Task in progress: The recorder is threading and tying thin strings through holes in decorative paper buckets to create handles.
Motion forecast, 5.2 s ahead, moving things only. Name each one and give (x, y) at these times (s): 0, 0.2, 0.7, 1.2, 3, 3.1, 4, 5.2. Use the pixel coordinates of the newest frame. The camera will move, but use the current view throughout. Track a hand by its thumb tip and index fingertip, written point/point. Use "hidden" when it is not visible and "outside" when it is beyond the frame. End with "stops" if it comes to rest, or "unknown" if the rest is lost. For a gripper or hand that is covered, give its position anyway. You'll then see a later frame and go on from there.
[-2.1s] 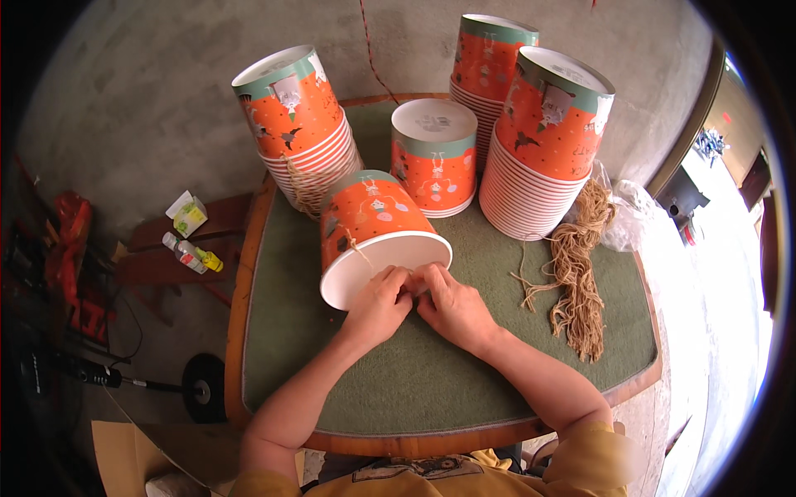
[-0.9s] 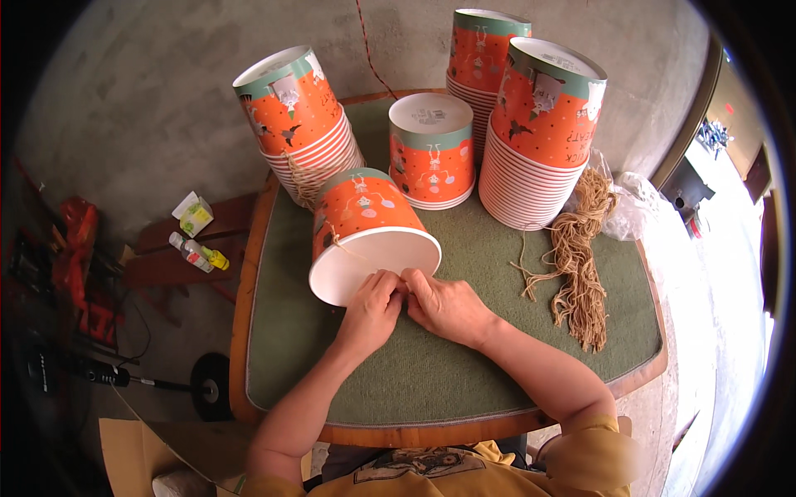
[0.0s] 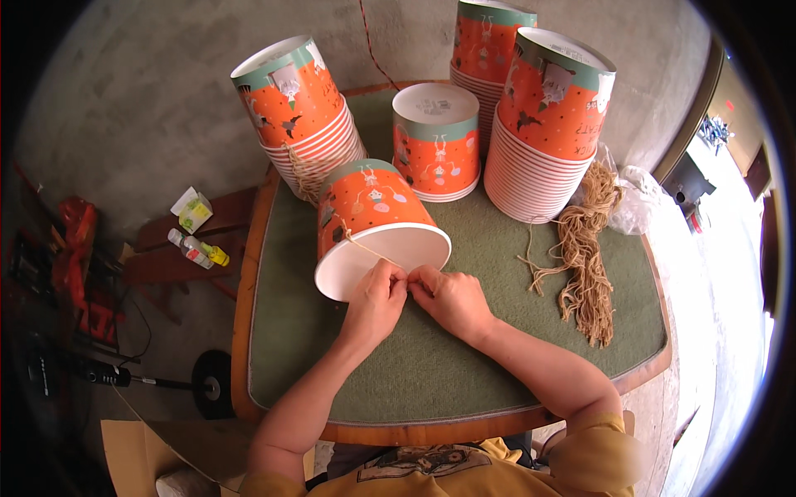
thin jute string: (383, 258) (382, 259) (384, 260) (397, 254) (391, 257) (391, 257) (379, 264) (373, 271)

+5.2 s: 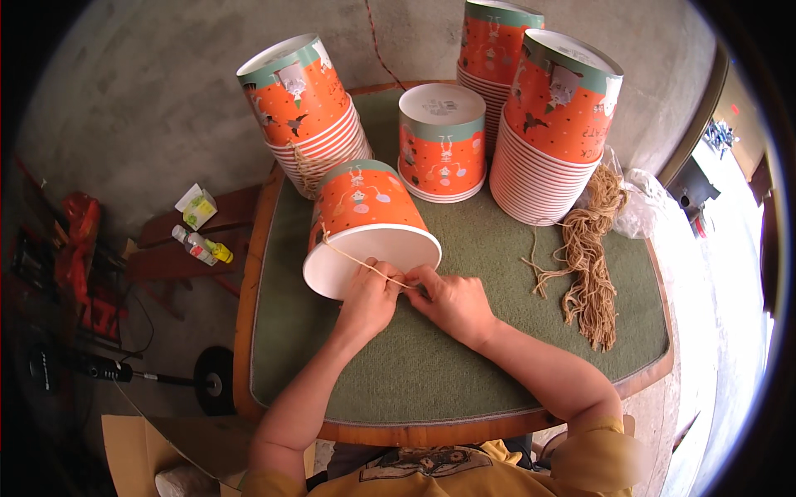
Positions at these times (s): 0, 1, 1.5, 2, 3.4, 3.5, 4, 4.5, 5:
thin jute string: (377, 271) (386, 262) (392, 260) (386, 264) (375, 267) (376, 268) (375, 269) (379, 270) (381, 261)

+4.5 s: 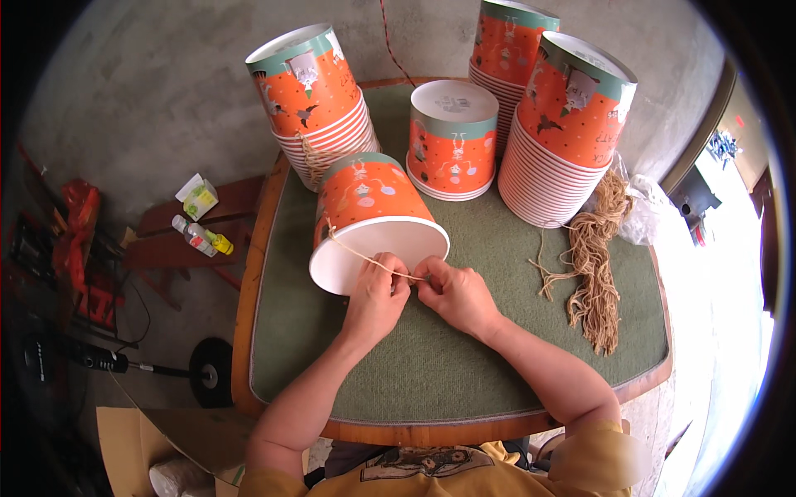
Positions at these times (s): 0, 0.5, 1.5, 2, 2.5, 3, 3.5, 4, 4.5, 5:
thin jute string: (384, 267) (387, 257) (391, 262) (364, 271) (386, 255) stops
left hand: (401, 280)/(397, 272) (407, 276)/(400, 270) (411, 275)/(405, 269) (417, 269)/(408, 250) (413, 274)/(410, 269) stops
right hand: (422, 285)/(423, 274) (423, 281)/(425, 272) (439, 269)/(437, 257) (393, 266)/(367, 243) (438, 289)/(438, 277) (428, 280)/(431, 271) (429, 286)/(434, 274) (432, 290)/(436, 277) (433, 290)/(436, 273) (426, 280)/(425, 273)

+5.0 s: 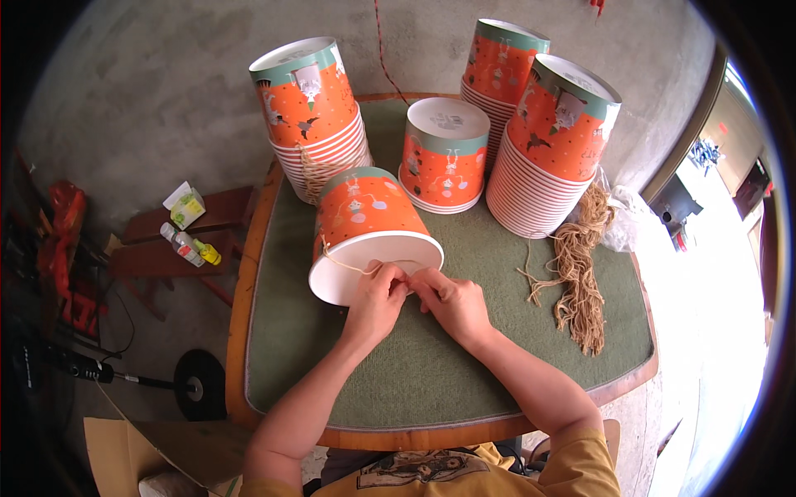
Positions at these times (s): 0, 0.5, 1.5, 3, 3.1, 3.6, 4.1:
orange paper bucket with green band: (372, 232) (372, 233) (386, 232) (390, 231) (391, 232) (401, 233) (402, 235)
thin jute string: (377, 267) (375, 266) (367, 274) (379, 269) (378, 271) (407, 261) (404, 269)
left hand: (405, 285)/(400, 282) (406, 283)/(400, 282) (414, 282)/(408, 280) (413, 295)/(411, 292) (412, 297)/(409, 294) (412, 299)/(414, 295) (413, 295)/(407, 288)
right hand: (419, 289)/(418, 282) (426, 292)/(426, 288) (427, 296)/(431, 293) (425, 306)/(424, 276) (424, 307)/(424, 278) (428, 310)/(430, 294) (424, 303)/(428, 298)

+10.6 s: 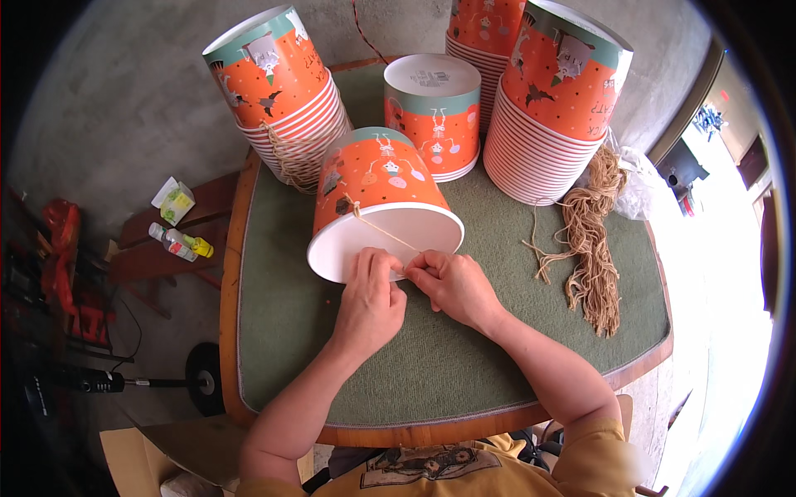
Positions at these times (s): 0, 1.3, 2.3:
right hand: (412, 273)/(416, 277) (425, 282)/(426, 277) (425, 290)/(433, 283)

